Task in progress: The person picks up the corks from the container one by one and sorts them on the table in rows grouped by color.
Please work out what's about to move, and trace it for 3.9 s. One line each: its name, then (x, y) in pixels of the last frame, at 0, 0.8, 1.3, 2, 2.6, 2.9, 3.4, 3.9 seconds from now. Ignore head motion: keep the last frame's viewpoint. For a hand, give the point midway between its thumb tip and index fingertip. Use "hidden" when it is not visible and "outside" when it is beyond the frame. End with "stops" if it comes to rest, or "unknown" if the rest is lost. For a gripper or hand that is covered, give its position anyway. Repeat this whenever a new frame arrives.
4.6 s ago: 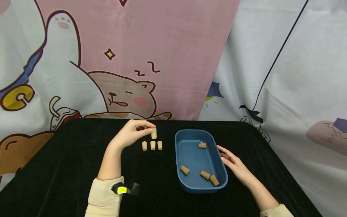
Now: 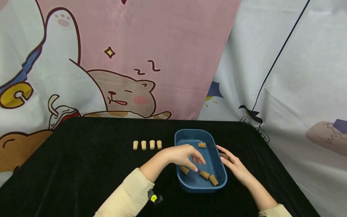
brown cork: (204, 175) (205, 175) (205, 174) (206, 162) (201, 158) (192, 155) (179, 147) (166, 148)
left hand: (205, 168) (210, 175) (210, 175) (212, 163) (207, 159) (197, 156) (183, 147) (171, 149)

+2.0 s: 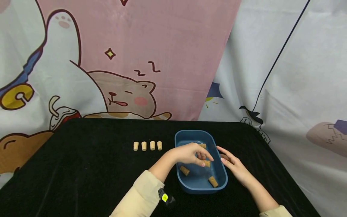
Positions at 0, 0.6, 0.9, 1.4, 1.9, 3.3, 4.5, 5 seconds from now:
brown cork: (206, 163) (201, 159) (192, 156) (179, 147) (166, 148) (160, 156) hidden (160, 156)
left hand: (212, 164) (207, 159) (198, 157) (183, 148) (171, 150) (164, 156) (181, 153) (207, 169)

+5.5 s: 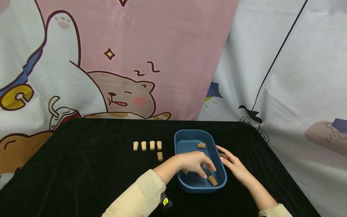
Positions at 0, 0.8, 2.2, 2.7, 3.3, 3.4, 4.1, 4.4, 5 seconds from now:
brown cork: (213, 181) (213, 180) (208, 165) (199, 159) (183, 156) (180, 155) (160, 151) (157, 151) (153, 155)
left hand: (215, 175) (216, 180) (212, 163) (204, 157) (186, 154) (183, 153) (164, 148) (161, 148) (157, 153)

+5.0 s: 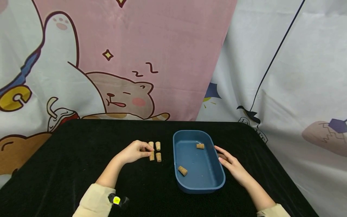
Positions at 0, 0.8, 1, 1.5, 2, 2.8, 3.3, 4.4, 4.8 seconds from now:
brown cork: (183, 171) (183, 171) (183, 171) (183, 171) (183, 171) (183, 171) (183, 171) (190, 164) (190, 156)
left hand: (155, 154) (155, 156) (155, 156) (161, 149) (183, 155) (192, 169) (190, 173) (195, 166) (196, 157)

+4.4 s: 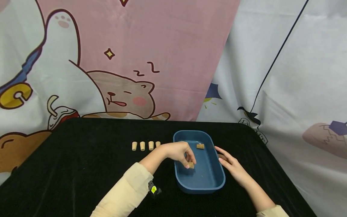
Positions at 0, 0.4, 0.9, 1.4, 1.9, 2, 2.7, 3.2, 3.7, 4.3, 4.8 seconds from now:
brown cork: (190, 165) (190, 156) (186, 147) (173, 142) (156, 144) (154, 144) (143, 152) (143, 156) stops
left hand: (196, 166) (196, 158) (191, 149) (178, 143) (162, 145) (159, 146) (149, 152) (148, 155) (147, 156) (147, 156) (151, 151)

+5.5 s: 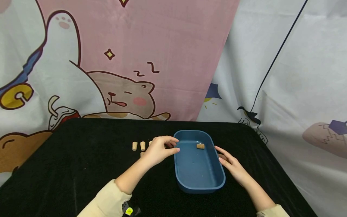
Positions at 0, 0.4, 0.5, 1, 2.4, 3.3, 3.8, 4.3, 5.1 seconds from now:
brown cork: (201, 146) (201, 146) (201, 146) (201, 146) (201, 146) (201, 142) (200, 142) (199, 142) (186, 146)
left hand: (183, 146) (198, 146) (200, 146) (207, 144) (206, 147) (206, 143) (205, 142) (203, 143) (191, 148)

